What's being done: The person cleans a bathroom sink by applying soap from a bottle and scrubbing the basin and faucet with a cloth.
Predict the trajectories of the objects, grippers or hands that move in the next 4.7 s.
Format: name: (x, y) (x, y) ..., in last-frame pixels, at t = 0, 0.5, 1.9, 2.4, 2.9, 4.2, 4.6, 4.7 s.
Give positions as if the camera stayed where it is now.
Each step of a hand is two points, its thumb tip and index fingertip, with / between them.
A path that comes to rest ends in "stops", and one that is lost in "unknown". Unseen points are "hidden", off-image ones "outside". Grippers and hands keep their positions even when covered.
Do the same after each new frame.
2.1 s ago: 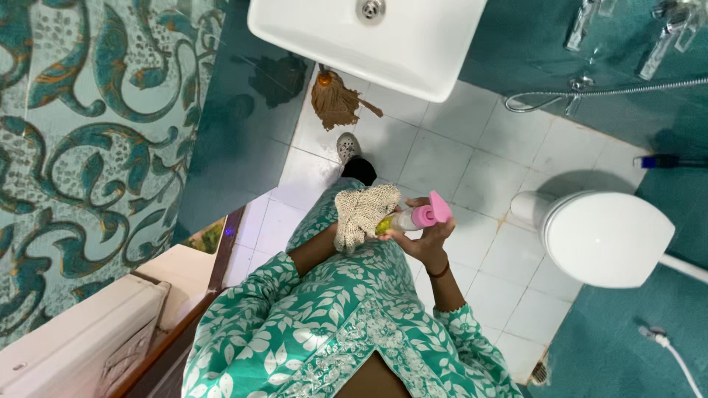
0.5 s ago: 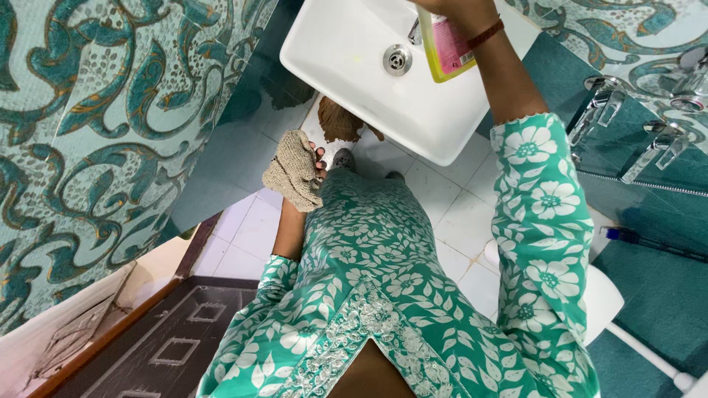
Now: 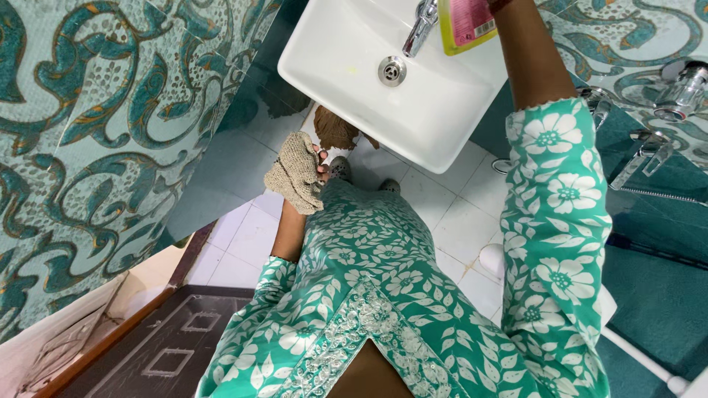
pink and yellow soap pump bottle: hidden (609, 102) (637, 112) (549, 19) outside outside hidden hidden
beige knitted cloth: (295, 172) (314, 166) (331, 196) (332, 199) (330, 193) (352, 170) (359, 145) (362, 144)
left hand: (294, 152)/(315, 148) (316, 146)/(337, 145) (327, 178)/(345, 169) (328, 180)/(345, 172) (319, 172)/(338, 163) (334, 148)/(355, 135) (336, 137)/(349, 125) (342, 136)/(350, 126)

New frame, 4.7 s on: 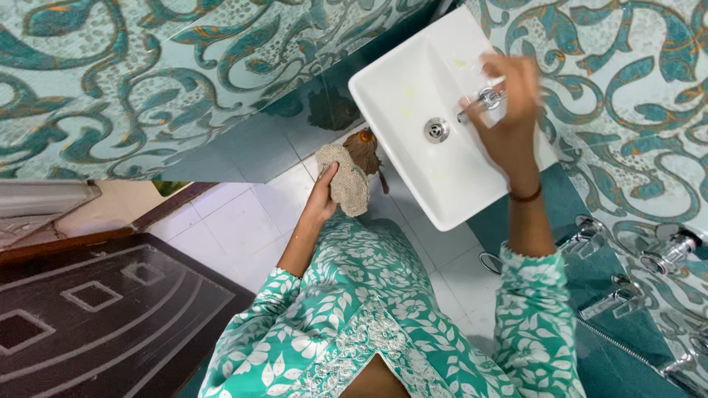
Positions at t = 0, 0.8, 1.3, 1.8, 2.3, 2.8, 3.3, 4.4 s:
beige knitted cloth: (346, 180) (403, 137) (338, 126) (336, 125) (415, 145) (422, 147) (422, 140) (415, 109)
left hand: (332, 164)/(345, 160) (401, 141)/(405, 131) (317, 117)/(328, 112) (327, 118)/(342, 116) (419, 130)/(425, 136) (424, 125)/(426, 133) (423, 111)/(432, 128) (418, 96)/(424, 54)
right hand: (467, 106)/(488, 75) (481, 73)/(520, 72) (479, 93)/(505, 69) (493, 90)/(511, 78) (443, 150)/(430, 139) (445, 146)/(448, 141) (429, 136)/(431, 129) (396, 120)/(419, 98)

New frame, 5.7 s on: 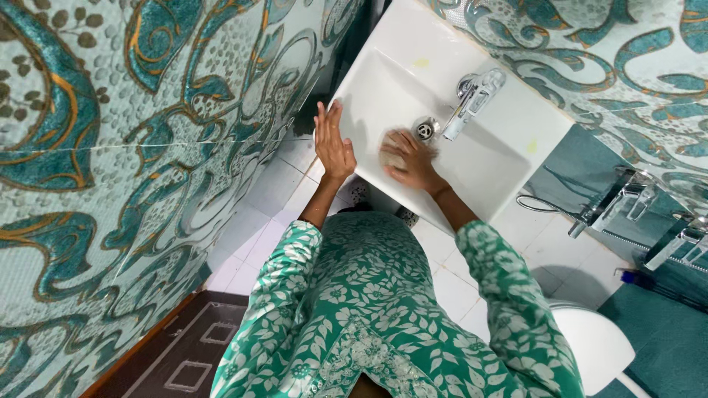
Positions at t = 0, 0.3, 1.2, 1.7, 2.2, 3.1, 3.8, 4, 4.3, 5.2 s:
beige knitted cloth: (396, 153) (355, 107) (438, 170) (363, 144) (364, 102) (534, 127) (510, 134) (502, 104) (532, 128) (397, 127)
left hand: (346, 134)/(337, 103) (341, 137)/(329, 104) (348, 134)/(349, 109) (350, 133)/(348, 107) (343, 133)/(342, 111) (352, 133)/(351, 111) stops
right hand: (385, 170)/(380, 147) (341, 123)/(351, 97) (420, 184)/(426, 161) (359, 163)/(355, 134) (356, 133)/(354, 98) (516, 113)/(559, 113) (480, 140)/(512, 120) (470, 108)/(489, 83) (520, 129)/(554, 117) (390, 147)/(397, 121)

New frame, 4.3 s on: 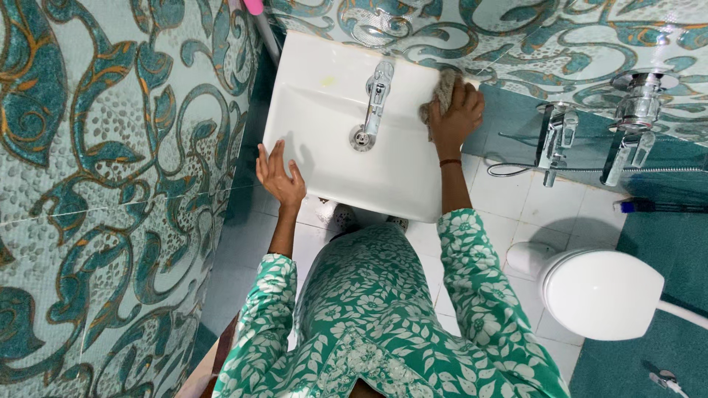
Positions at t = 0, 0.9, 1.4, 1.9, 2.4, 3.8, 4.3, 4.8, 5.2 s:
beige knitted cloth: (445, 95) (327, 138) (292, 55) (286, 52) (308, 71) (372, 197) (273, 147) (348, 143) (343, 172)
left hand: (291, 158)/(281, 141) (287, 156)/(277, 138) (293, 154)/(282, 135) (289, 155)/(278, 136) (285, 154)/(271, 133) (291, 177)/(285, 157) (294, 188)/(288, 167) (299, 186)/(290, 162) (301, 183)/(291, 159)
right hand: (435, 100)/(458, 79) (329, 158)/(324, 133) (273, 68)/(289, 36) (271, 72)/(284, 32) (294, 88)/(303, 55) (365, 201)/(376, 191) (270, 156)/(294, 131) (334, 150)/(363, 133) (352, 184)/(355, 169)

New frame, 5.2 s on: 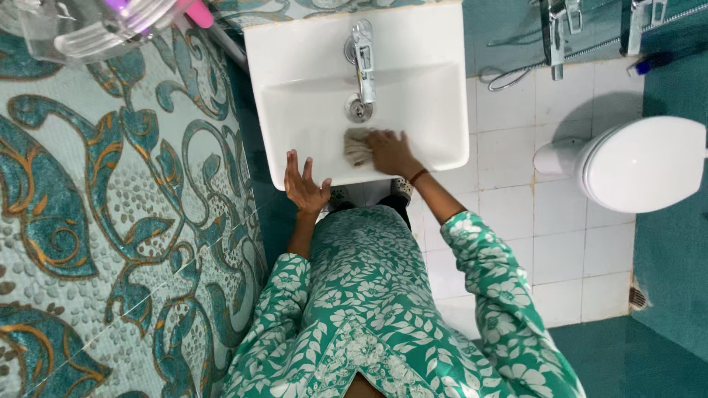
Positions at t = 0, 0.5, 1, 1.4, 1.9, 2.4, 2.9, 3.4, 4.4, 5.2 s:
beige knitted cloth: (361, 146) (442, 118) (467, 41) (478, 90) (470, 92) (409, 35) (464, 37) (447, 88) (386, 104) (340, 148)
left hand: (328, 177)/(308, 157) (328, 174)/(309, 158) (333, 172)/(317, 154) (333, 164)/(323, 148) (334, 169)/(330, 149) (338, 173)/(330, 156) (341, 172)/(332, 160) (328, 178)/(326, 174) (305, 180)/(297, 164) (311, 182)/(278, 160)
right hand: (375, 155)/(371, 139) (440, 137)/(454, 116) (461, 55)/(475, 39) (472, 93)/(472, 104) (470, 96)/(477, 103) (386, 55)/(388, 19) (458, 28)/(485, 2) (435, 114)/(432, 97) (379, 135)/(368, 99) (348, 171)/(331, 142)

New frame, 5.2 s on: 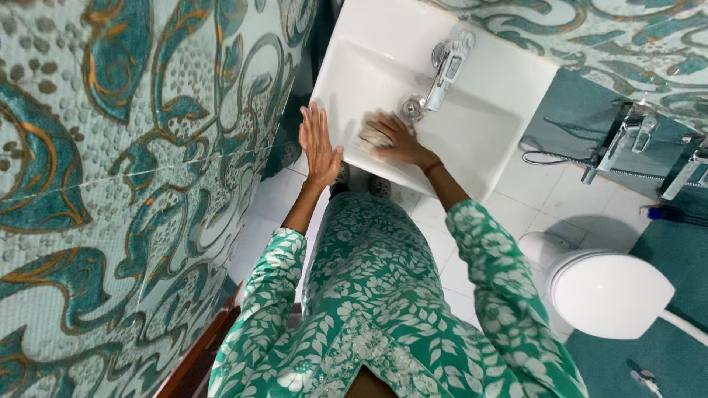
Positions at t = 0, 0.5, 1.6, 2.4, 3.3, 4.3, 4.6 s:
beige knitted cloth: (376, 133) (355, 149) (464, 186) (395, 178) (458, 37) (460, 12) (468, 65)
left hand: (341, 145)/(320, 109) (347, 147)/(339, 122) (375, 153)/(373, 134) (397, 154)/(394, 140) (376, 146)/(369, 137) (384, 134)/(377, 126) (379, 132)/(373, 126)
right hand: (372, 157)/(370, 123) (359, 169)/(339, 162) (460, 192)/(461, 193) (422, 184)/(405, 162) (444, 51)/(470, 6) (454, 29)/outside (438, 88)/(479, 63)

